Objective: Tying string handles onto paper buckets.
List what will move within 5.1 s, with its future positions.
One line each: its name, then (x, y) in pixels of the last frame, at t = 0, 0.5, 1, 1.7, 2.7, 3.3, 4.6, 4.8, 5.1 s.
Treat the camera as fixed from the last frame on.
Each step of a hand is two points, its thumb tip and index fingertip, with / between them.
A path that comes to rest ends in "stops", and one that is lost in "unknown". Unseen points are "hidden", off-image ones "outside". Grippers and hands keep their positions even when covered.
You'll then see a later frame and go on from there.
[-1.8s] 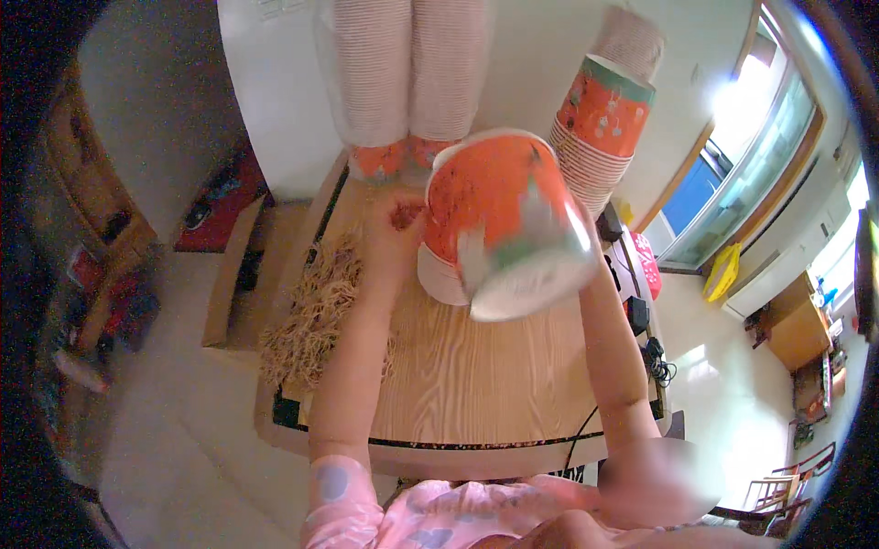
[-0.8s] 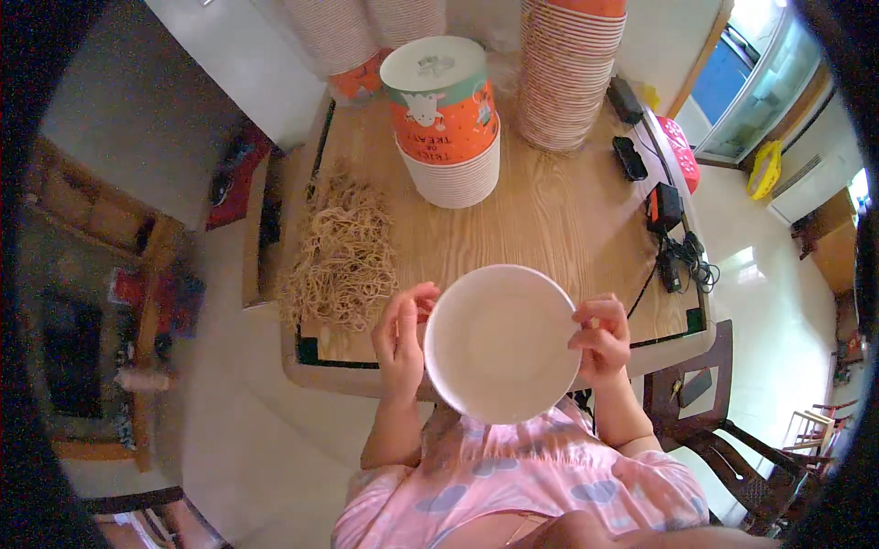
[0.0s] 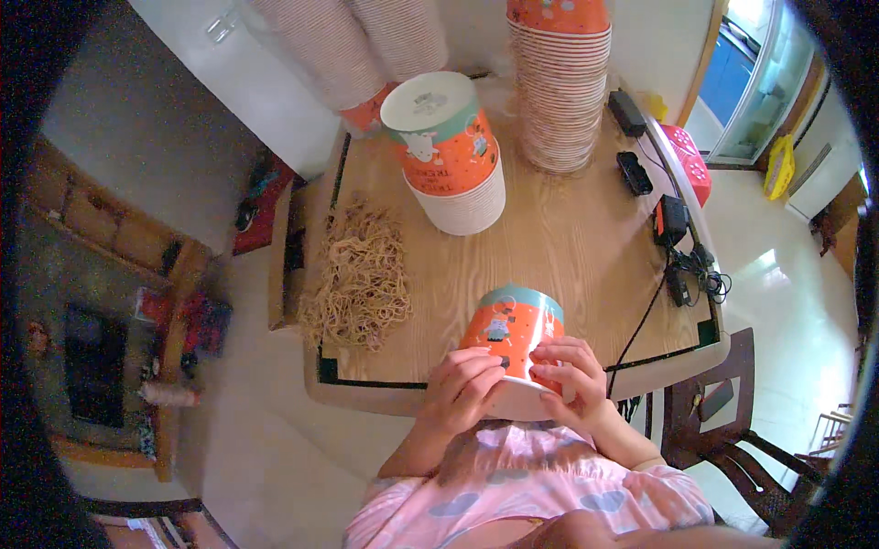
orange paper bucket with white inside: (512, 350) (515, 348) (520, 304) (527, 302) (522, 301) (488, 352) (479, 356) stops
left hand: (502, 380)/(500, 369) (499, 363)/(494, 345) (431, 342)/(428, 337) (413, 275)/(411, 272) (316, 228)/(324, 207) (513, 338)/(518, 321) (528, 337)/(528, 335) (522, 328)/(521, 324) (525, 327)/(527, 322)
right hand: (540, 394)/(537, 370) (544, 374)/(533, 347) (550, 260)/(546, 240) (573, 295)/(579, 282) (596, 283)/(596, 274) (545, 403)/(544, 391) (558, 336)/(559, 338) (556, 323)/(554, 320) (546, 326)/(542, 317)

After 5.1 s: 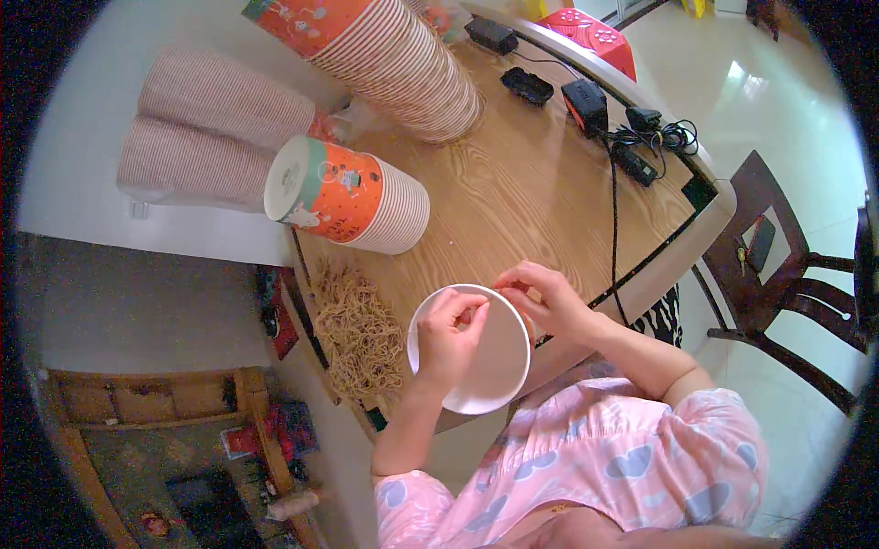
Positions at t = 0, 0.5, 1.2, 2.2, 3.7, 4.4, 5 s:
orange paper bucket with white inside: (472, 349) (472, 349) (472, 355) (489, 241) (497, 238) (473, 250) (474, 251)
left hand: (485, 307)/(483, 302) (484, 307)/(483, 301) (508, 324)/(495, 316) (506, 347)/(506, 337) (507, 312)/(508, 307) (507, 312)/(510, 306) (505, 315)/(511, 317)
right hand: (506, 295)/(499, 288) (505, 298)/(496, 289) (515, 293)/(517, 296) (529, 313)/(530, 311) (522, 330)/(519, 309) (525, 318)/(521, 314) (524, 309)/(525, 314)

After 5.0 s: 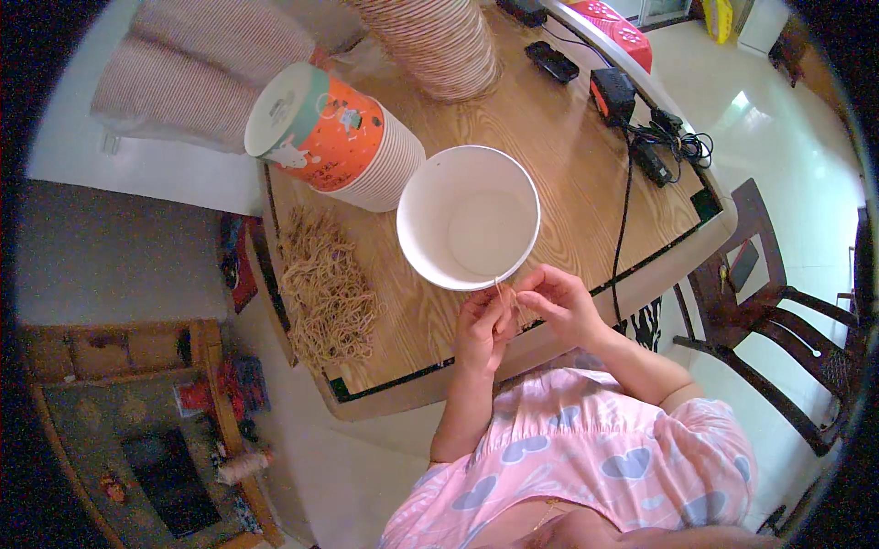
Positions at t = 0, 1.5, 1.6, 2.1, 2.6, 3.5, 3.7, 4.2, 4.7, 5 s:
orange paper bucket with white inside: (470, 220) (470, 219) (470, 218) (471, 218) (469, 219) (472, 218) (473, 216) (480, 212) (486, 209) (488, 207)
piece of tan twine: (501, 294) (496, 294) (498, 296) (500, 293) (496, 292) (501, 286) (505, 283) (518, 277) (524, 276) (528, 275)
left hand: (501, 294)/(506, 297) (514, 316)/(512, 313) (503, 315)/(511, 308) (503, 317)/(504, 302) (504, 313)/(499, 298) (505, 298)/(500, 292) (505, 294)/(504, 291) (506, 291)/(512, 290) (515, 287)/(523, 284) (523, 288)/(526, 285)
right hand: (524, 290)/(523, 296) (519, 303)/(519, 301) (520, 298)/(521, 298) (514, 295)/(520, 290) (516, 302)/(519, 295) (521, 297)/(523, 288) (519, 303)/(520, 292) (535, 284)/(529, 277) (532, 285)/(525, 283) (536, 284)/(534, 283)

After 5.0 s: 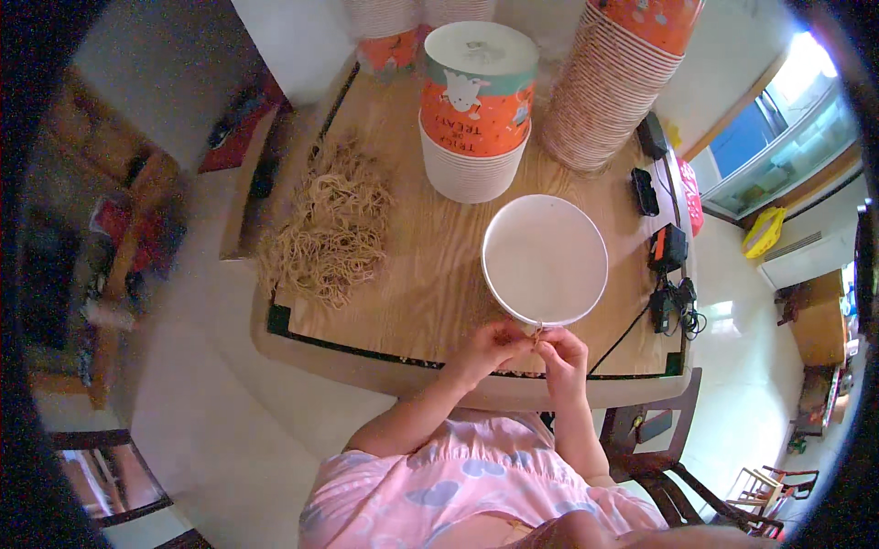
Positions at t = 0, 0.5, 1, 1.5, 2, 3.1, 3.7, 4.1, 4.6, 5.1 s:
left hand: (528, 342)/(529, 341) (518, 340)/(517, 335) (523, 352)/(521, 348) (525, 359)/(520, 355) (523, 344)/(523, 336) (526, 345)/(527, 338) (519, 344)/(519, 337) (521, 345)/(520, 340) (532, 344)/(533, 337) (529, 345)/(536, 339)

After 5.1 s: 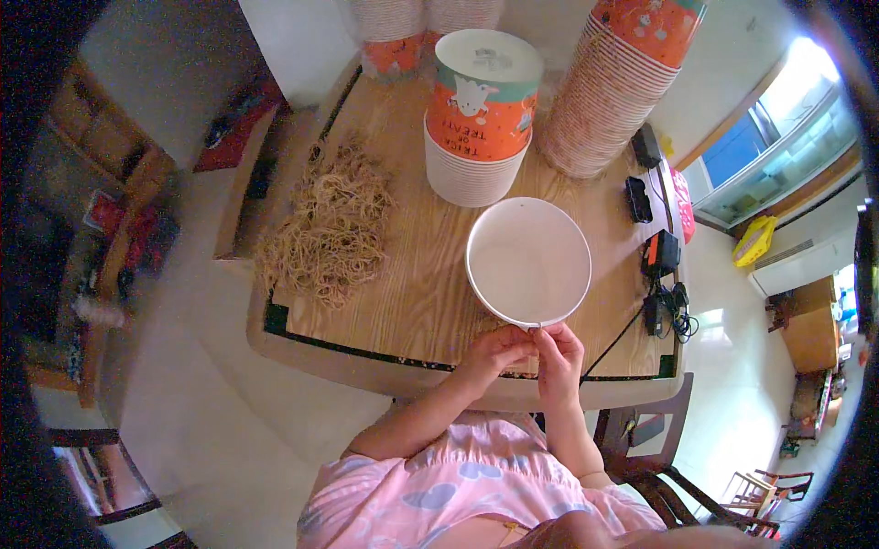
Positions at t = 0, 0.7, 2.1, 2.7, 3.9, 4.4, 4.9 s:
left hand: (527, 345)/(535, 339) (530, 342)/(536, 350) (520, 348)/(524, 345) (516, 351)/(518, 346) (520, 350)/(521, 346) (514, 349)/(517, 343) (522, 349)/(527, 334)
right hand: (539, 333)/(536, 334) (543, 332)/(541, 337) (534, 351)/(537, 337) stops

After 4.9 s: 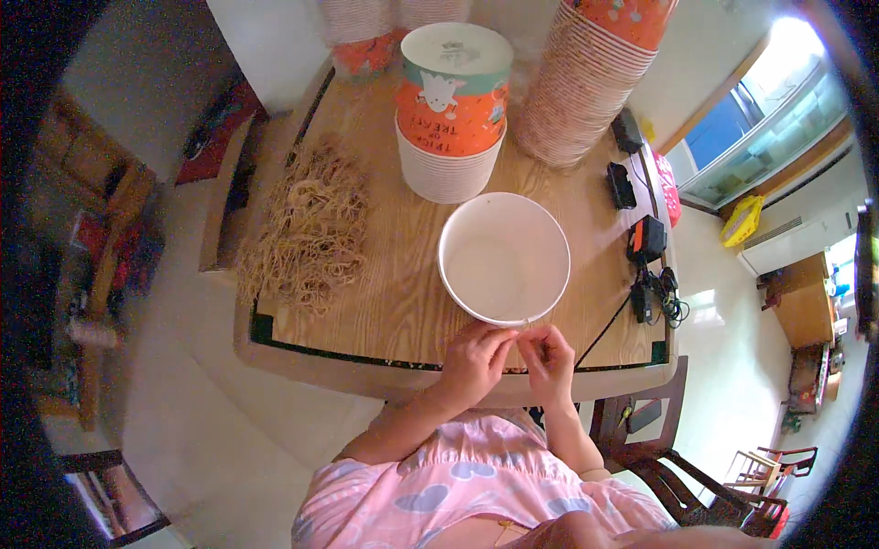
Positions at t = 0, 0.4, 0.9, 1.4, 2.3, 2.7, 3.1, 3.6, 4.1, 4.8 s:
orange paper bucket with white inside: (504, 259) (513, 259) (522, 257) (517, 252) (514, 254) (515, 252) (532, 260) (523, 251) (517, 259) (505, 269)
piece of tan twine: (523, 329) (521, 336) (517, 326) (517, 318) (520, 330) (519, 323) (512, 330) (525, 320) (554, 295) (543, 298)
left hand: (507, 344)/(512, 329) (497, 337)/(499, 325) (502, 335)/(507, 321) (502, 328)/(505, 318) (515, 327)/(514, 324) (507, 320)/(510, 320) (503, 319)/(508, 320) (516, 324)/(521, 312) (540, 300)/(555, 279) (535, 294)/(555, 278)
right hand: (522, 342)/(524, 340) (537, 333)/(536, 330) (525, 326)/(524, 323) (521, 323)/(520, 319) (523, 342)/(526, 344) (522, 338)/(524, 340) (524, 336)/(524, 331) (528, 332)/(529, 330) (557, 305)/(559, 306) (547, 308)/(548, 307)

